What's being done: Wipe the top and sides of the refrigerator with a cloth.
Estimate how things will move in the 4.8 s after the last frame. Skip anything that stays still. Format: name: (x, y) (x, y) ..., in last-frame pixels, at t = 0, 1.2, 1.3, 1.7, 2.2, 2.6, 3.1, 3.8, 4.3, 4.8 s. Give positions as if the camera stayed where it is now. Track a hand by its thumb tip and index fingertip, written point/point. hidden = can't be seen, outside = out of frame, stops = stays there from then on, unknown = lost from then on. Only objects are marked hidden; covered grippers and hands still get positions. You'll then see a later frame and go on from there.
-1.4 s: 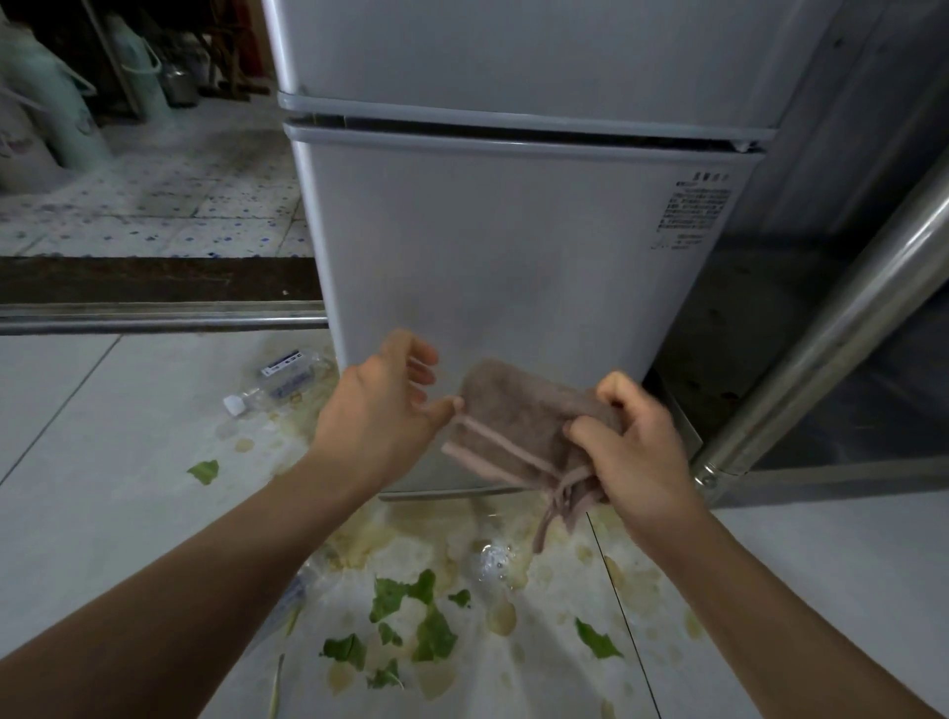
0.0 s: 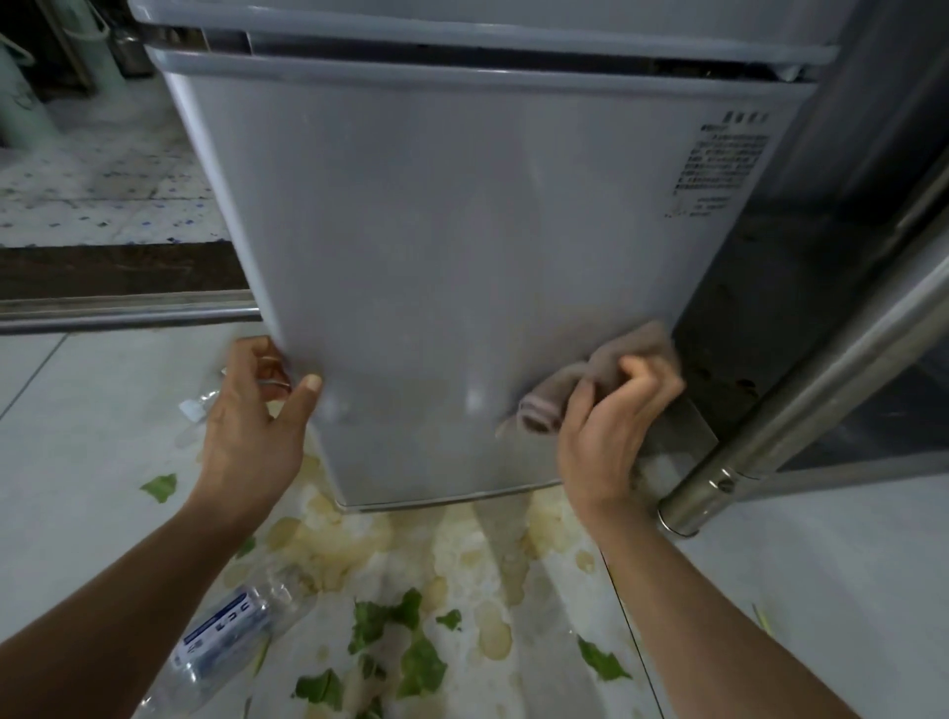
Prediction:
brown cleaning cloth: (596, 377) (590, 431) (583, 440) (624, 337) (530, 378) (471, 448) (404, 428) (354, 423) (296, 323) (363, 485)
left hand: (315, 371)/(293, 351) (314, 374)/(301, 358) (313, 376)/(297, 356) (329, 405)/(307, 387) (329, 407)/(304, 393) (327, 407)/(307, 394) (304, 455)/(310, 410) (230, 496)/(234, 446) (240, 512)/(242, 464) (246, 524)/(257, 476)
right hand: (594, 377)/(616, 366) (617, 417)/(637, 393) (609, 434)/(628, 408) (605, 340)/(654, 319) (518, 386)/(530, 365) (468, 479)/(443, 470) (403, 463)/(375, 454) (317, 468)/(327, 455) (282, 373)/(272, 351) (354, 536)/(315, 510)

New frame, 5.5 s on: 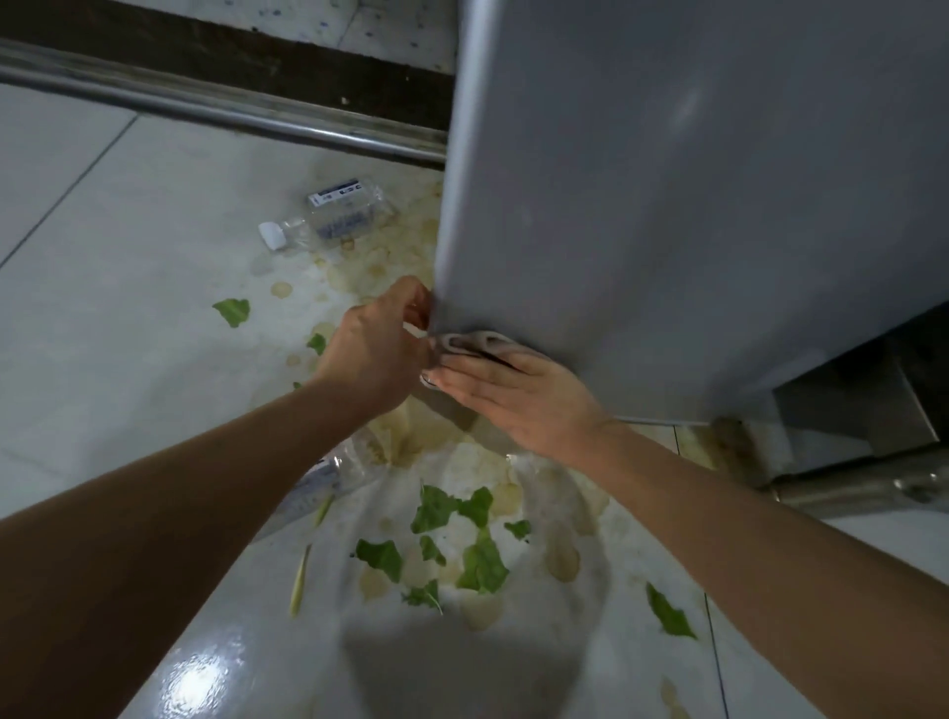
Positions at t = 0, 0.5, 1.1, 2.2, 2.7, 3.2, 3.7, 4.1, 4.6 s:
brown cleaning cloth: (486, 344) (700, 372) (729, 388) (648, 431) (668, 415) (716, 410) (711, 417) (678, 435) (620, 430)
left hand: (426, 339)/(432, 316) (448, 335)/(428, 314) (448, 334)/(430, 317) (447, 335)/(425, 324) (483, 341)/(469, 319) (473, 345)/(465, 321) (464, 343)/(453, 311) (438, 335)/(433, 306) (440, 339)/(435, 302)
right hand: (493, 395)/(443, 382) (709, 404)/(645, 377) (718, 414)/(724, 391) (680, 442)/(681, 431) (692, 414)/(719, 411) (745, 410)/(767, 378) (732, 414)/(749, 380) (705, 430)/(733, 426) (661, 436)/(672, 421)

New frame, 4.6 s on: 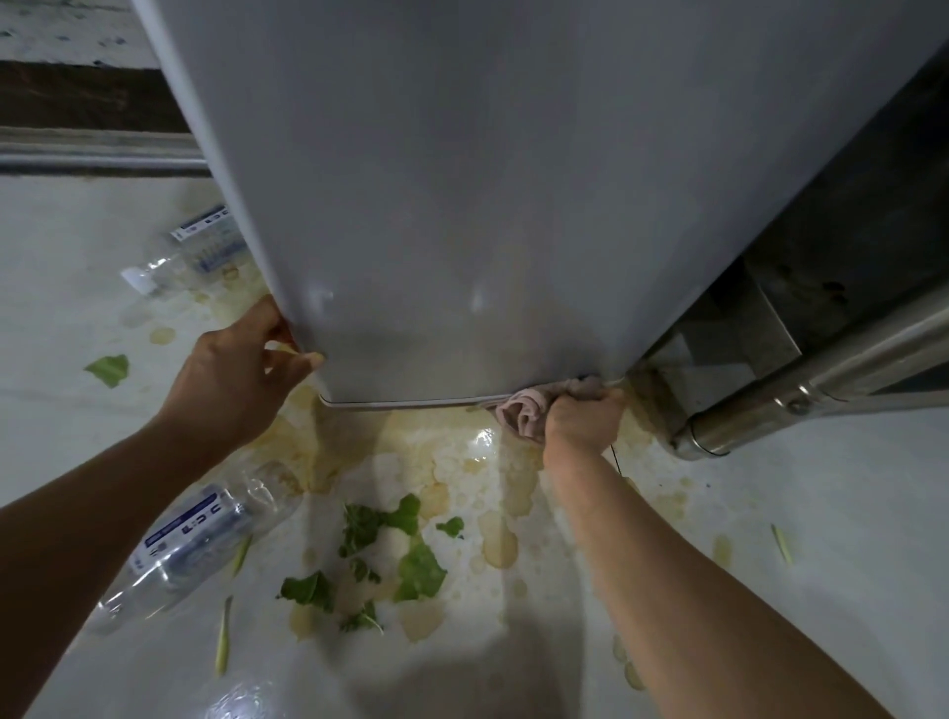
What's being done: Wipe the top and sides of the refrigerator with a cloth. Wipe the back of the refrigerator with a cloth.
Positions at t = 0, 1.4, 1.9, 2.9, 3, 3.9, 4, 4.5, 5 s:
brown cleaning cloth: (537, 406) (307, 423) (276, 458) hidden hidden hidden hidden hidden hidden
left hand: (316, 357)/(303, 320) (275, 357)/(301, 342) (88, 435)/(127, 377) unknown
right hand: (577, 403)/(582, 386) (335, 410)/(350, 405) (287, 414)/(314, 396) unknown

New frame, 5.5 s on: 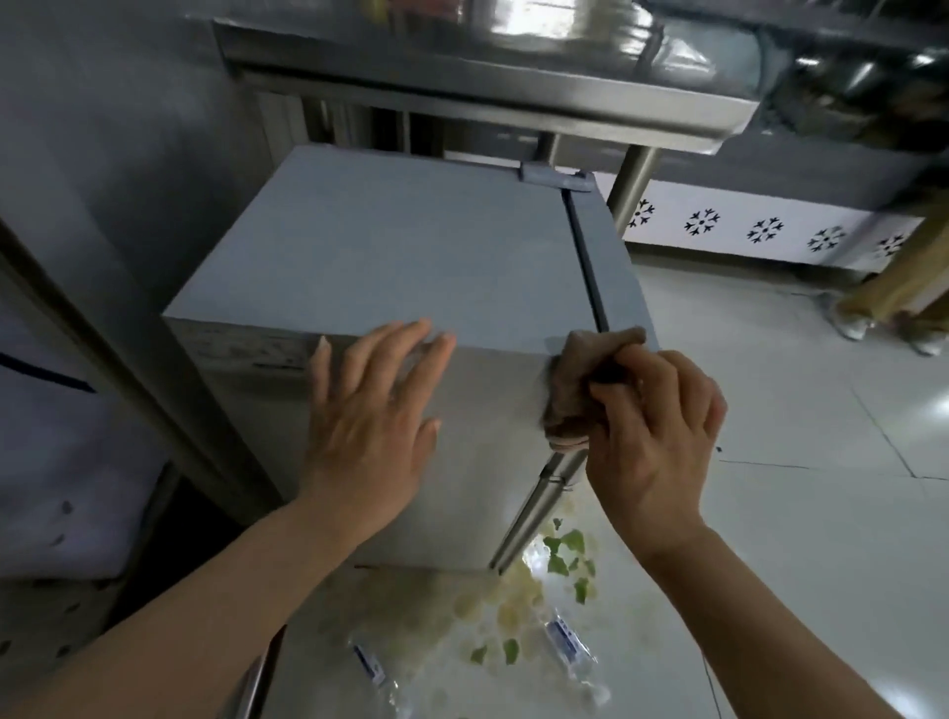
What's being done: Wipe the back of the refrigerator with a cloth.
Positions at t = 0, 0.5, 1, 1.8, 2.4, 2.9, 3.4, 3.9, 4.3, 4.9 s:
brown cleaning cloth: (581, 383) (558, 409) (531, 377) (364, 415) (294, 368) (226, 356) (291, 436) (356, 440) (435, 410) (540, 431)
left hand: (427, 421)/(440, 333) (442, 385)/(442, 324) (335, 363)/(313, 299) (248, 369)/(216, 301) (217, 403)/(163, 336) (195, 428)/(122, 374) (194, 467)/(144, 423) (286, 445)/(225, 401) (311, 444)/(226, 406) (309, 445)/(225, 412)
right hand: (619, 377)/(604, 384) (552, 427)/(560, 410) (515, 400)/(533, 358) (383, 450)/(341, 422) (324, 410)/(270, 374) (260, 402)/(203, 356) (305, 483)/(268, 457) (368, 479)/(337, 450) (443, 421)/(433, 402) (550, 447)/(566, 415)

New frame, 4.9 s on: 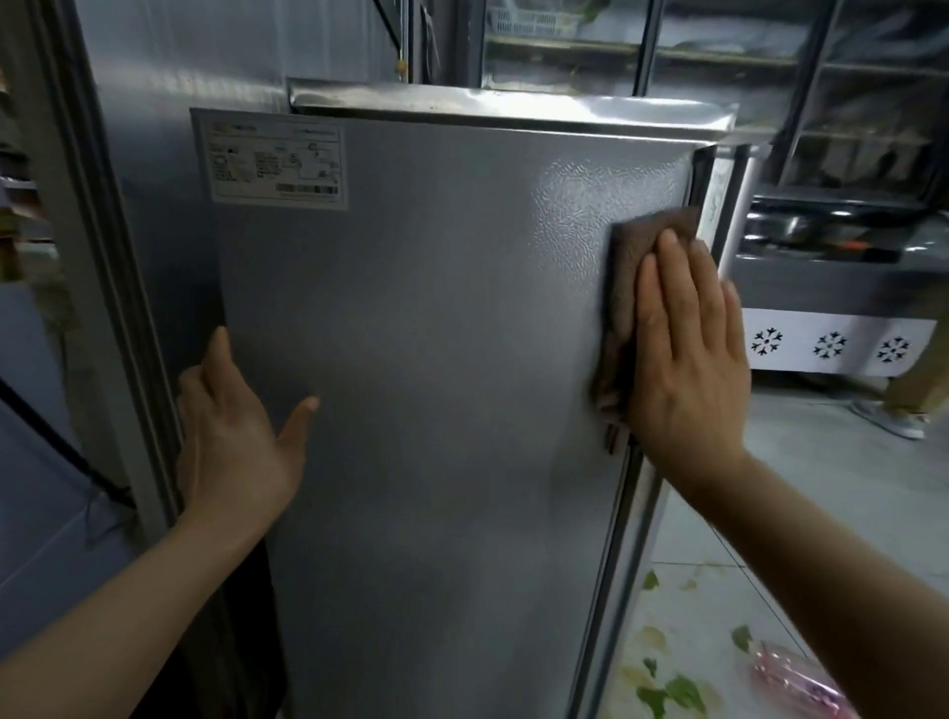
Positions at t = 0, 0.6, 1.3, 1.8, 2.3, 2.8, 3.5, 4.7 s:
brown cleaning cloth: (630, 297) (602, 410) (448, 476) (381, 449) (303, 407) (269, 405) (370, 469) (582, 510)
left hand: (316, 396)/(220, 322) (312, 455)/(238, 400) (317, 455)/(247, 403) (299, 472)/(247, 401) (260, 535)/(251, 453) (221, 571)/(201, 488) (299, 587)/(272, 505) (321, 595)/(273, 513)
right hand: (648, 321)/(663, 248) (594, 445)/(613, 384) (469, 528)/(428, 486) (395, 504)/(362, 456) (312, 463)/(270, 414) (276, 450)/(236, 413) (391, 492)/(363, 449) (581, 552)/(571, 507)

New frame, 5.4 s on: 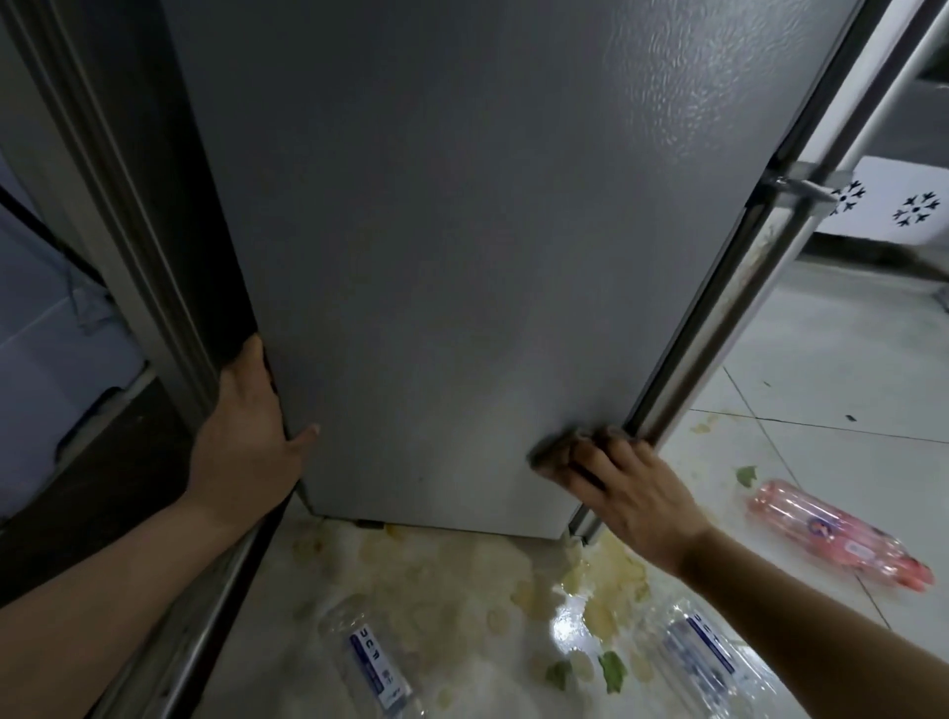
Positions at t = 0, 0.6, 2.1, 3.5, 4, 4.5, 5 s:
brown cleaning cloth: (571, 451) (490, 452) (310, 349) (478, 406) (563, 422) (557, 460) (537, 525)
left hand: (325, 422)/(274, 328) (330, 430)/(270, 329) (277, 475)/(256, 383) (339, 489)/(293, 399) (340, 490)/(292, 400) (342, 504)/(301, 411) (333, 522)/(297, 436)
right hand: (604, 480)/(555, 447) (519, 487)/(461, 463) (317, 379)/(271, 353) (499, 438)/(458, 416) (599, 447)/(557, 421) (583, 483)/(546, 461) (586, 559)/(514, 533)

